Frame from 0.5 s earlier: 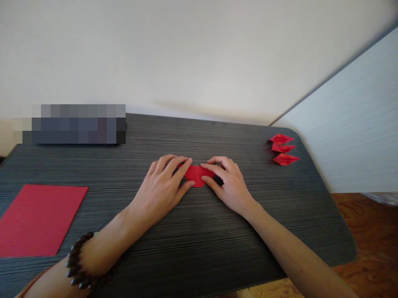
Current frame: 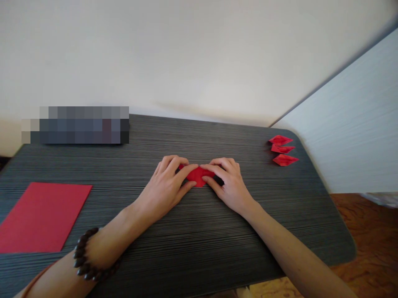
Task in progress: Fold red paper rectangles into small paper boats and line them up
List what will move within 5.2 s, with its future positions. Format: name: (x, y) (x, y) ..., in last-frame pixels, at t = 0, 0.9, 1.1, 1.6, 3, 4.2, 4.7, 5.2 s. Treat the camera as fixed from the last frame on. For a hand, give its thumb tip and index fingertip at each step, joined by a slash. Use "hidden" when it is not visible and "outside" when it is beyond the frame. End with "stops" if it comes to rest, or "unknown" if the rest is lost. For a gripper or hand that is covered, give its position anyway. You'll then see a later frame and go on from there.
red paper being folded into a boat: (198, 175) (197, 181) (197, 181) (198, 180) (199, 181) (200, 181) (197, 188) (198, 188)
left hand: (193, 180)/(198, 167) (190, 178)/(194, 176) (188, 179)/(193, 178) (192, 184)/(193, 181) (192, 184)/(193, 181) (193, 182)/(197, 179) (192, 178)/(195, 174) (185, 181)/(193, 173)
right hand: (205, 177)/(201, 167) (206, 180)/(201, 176) (207, 181)/(201, 179) (206, 181)/(202, 182) (218, 176)/(207, 158) (210, 173)/(207, 160) (205, 179)/(203, 163) (208, 179)/(201, 163)

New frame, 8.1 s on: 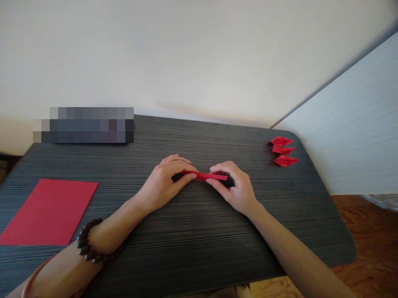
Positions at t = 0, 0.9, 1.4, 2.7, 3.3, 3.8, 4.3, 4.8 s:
red paper being folded into a boat: (203, 176) (200, 169) (199, 169) (198, 167) (197, 166) (192, 166) (196, 167) (195, 163)
left hand: (195, 175)/(199, 173) (187, 177)/(193, 174) (186, 174)/(191, 173) (184, 166)/(187, 160) (182, 166)/(185, 160) stops
right hand: (210, 179)/(209, 172) (211, 178)/(208, 175) (210, 176)/(210, 177) (210, 170)/(206, 163) (194, 171)/(202, 154) (199, 163)/(202, 143) (210, 162)/(217, 141) (197, 161)/(210, 137)

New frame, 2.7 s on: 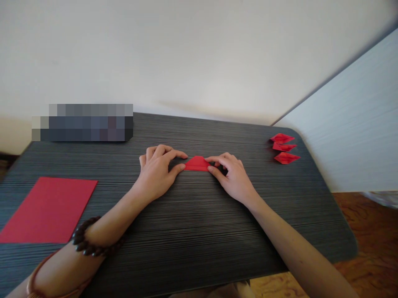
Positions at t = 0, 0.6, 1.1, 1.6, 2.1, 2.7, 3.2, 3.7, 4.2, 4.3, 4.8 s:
right hand: (210, 167)/(205, 160) (194, 168)/(201, 151) (199, 160)/(201, 140) (209, 159)/(217, 138) (197, 158)/(210, 134) (212, 159)/(217, 135) (217, 159)/(217, 141) (206, 161)/(209, 147) (205, 162)/(205, 147) (205, 163)/(206, 148) (200, 166)/(201, 153)

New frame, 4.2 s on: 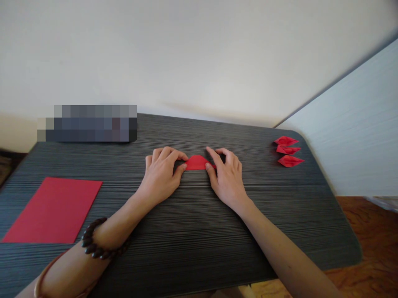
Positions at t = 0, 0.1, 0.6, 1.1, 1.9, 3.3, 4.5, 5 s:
red paper being folded into a boat: (197, 163) (197, 163) (197, 162) (197, 169) (194, 168) (184, 167) (183, 171) (184, 172)
left hand: (185, 163)/(187, 160) (185, 163)/(188, 158) (192, 169)/(191, 155) (195, 171)/(198, 169) (195, 172)/(197, 166) (193, 170)/(199, 164) (194, 173)/(202, 169) (193, 174)/(202, 170)
right hand: (209, 164)/(209, 148) (209, 165)/(210, 150) (204, 168)/(205, 155) (204, 170)/(199, 170) (205, 172)/(198, 170) (207, 170)/(202, 166) (205, 172)/(202, 171) (205, 172)/(202, 173)

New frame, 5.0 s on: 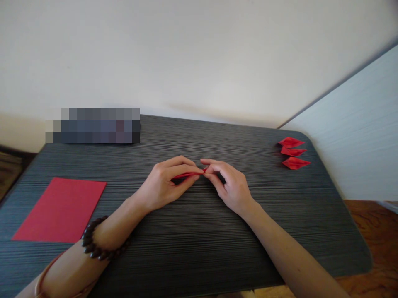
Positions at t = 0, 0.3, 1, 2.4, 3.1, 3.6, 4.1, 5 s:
red paper being folded into a boat: (186, 175) (186, 174) (187, 175) (182, 178) (179, 177) (178, 193) (178, 196) (183, 183)
left hand: (196, 177)/(205, 173) (196, 176)/(204, 173) (196, 178)/(203, 174) (198, 180)/(200, 179) (199, 181)/(197, 183) stops
right hand: (208, 175)/(205, 176) (207, 175)/(205, 174) (207, 177)/(205, 174) (204, 182)/(203, 179) (203, 184)/(203, 181) (205, 185)/(201, 184) (207, 185)/(199, 186) (205, 185)/(205, 189)

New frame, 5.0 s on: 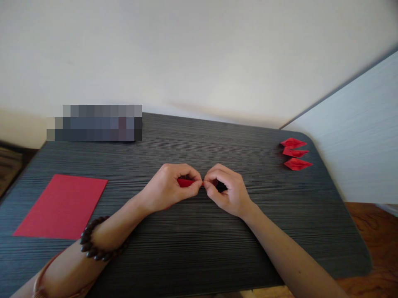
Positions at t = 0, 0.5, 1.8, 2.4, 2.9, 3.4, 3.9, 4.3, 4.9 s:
red paper being folded into a boat: (185, 182) (184, 182) (209, 173) (209, 175) (210, 175) (212, 177) stops
left hand: (199, 183)/(200, 185) (200, 183)/(200, 185) (196, 173)/(197, 171) (196, 172)/(191, 170) (196, 173)/(194, 170) (194, 173)/(197, 172) (195, 171)/(194, 166) (194, 171)/(195, 172) (194, 170)/(194, 170)
right hand: (206, 184)/(206, 189) (207, 185)/(207, 188) (213, 176)/(211, 174) (208, 180)/(210, 177) (209, 180)/(205, 178) (210, 181)/(205, 179) (209, 179)/(206, 177) (210, 178)/(207, 177) (209, 179)/(209, 172)

